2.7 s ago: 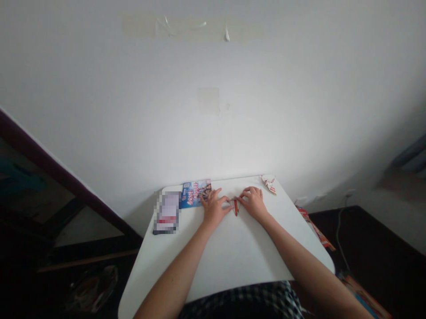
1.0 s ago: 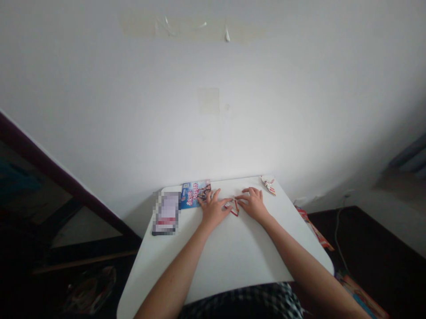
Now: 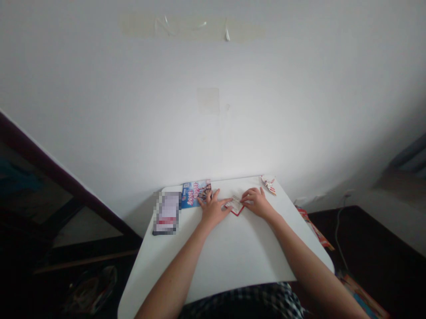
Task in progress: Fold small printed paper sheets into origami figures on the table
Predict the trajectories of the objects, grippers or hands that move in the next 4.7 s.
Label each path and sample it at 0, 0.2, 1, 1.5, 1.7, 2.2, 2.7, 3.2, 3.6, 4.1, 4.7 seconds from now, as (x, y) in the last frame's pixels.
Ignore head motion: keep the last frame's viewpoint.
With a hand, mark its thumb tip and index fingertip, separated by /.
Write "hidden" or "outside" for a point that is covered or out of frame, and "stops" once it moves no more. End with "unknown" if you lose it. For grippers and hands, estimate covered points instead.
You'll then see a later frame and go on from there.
left hand: (231, 208)/(231, 200) (231, 208)/(231, 200) (231, 207)/(232, 200) (231, 205)/(231, 200) (232, 206)/(232, 200) (234, 211)/(232, 201) (233, 213)/(230, 200) (228, 205)/(229, 204) (226, 202)/(226, 204) stops

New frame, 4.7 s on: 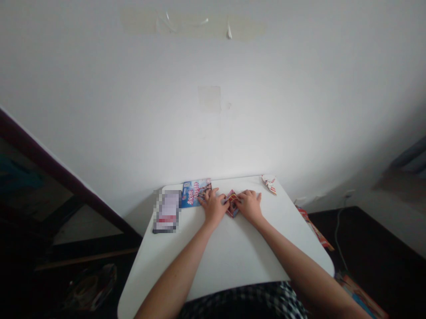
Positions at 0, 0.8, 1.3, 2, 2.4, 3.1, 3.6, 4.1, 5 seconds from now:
left hand: (228, 201)/(227, 200) (229, 201)/(229, 199) (227, 202)/(228, 199) (227, 202)/(228, 200) (227, 202)/(228, 200) (226, 201)/(227, 200) (227, 201)/(227, 200) (233, 214)/(227, 200) (233, 215)/(228, 200)

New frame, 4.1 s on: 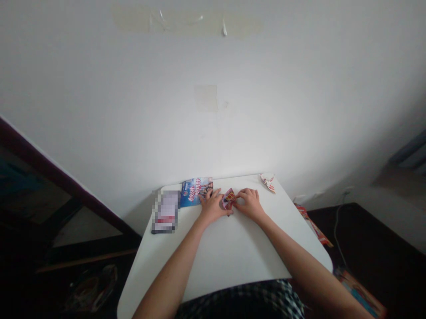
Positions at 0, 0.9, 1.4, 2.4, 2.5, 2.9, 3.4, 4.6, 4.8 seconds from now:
left hand: (231, 212)/(226, 199) (232, 213)/(227, 198) (233, 215)/(228, 199) (233, 216)/(228, 200) (233, 216)/(229, 200) (234, 214)/(228, 202) (228, 200)/(229, 198) (226, 196)/(228, 197) (226, 195)/(227, 196)
right hand: (234, 204)/(234, 199) (236, 201)/(235, 199) (235, 202)/(236, 201) (237, 202)/(238, 202) (237, 202)/(238, 203) (238, 201)/(238, 201) (236, 204)/(236, 205) (234, 208)/(235, 208) (234, 209)/(235, 209)

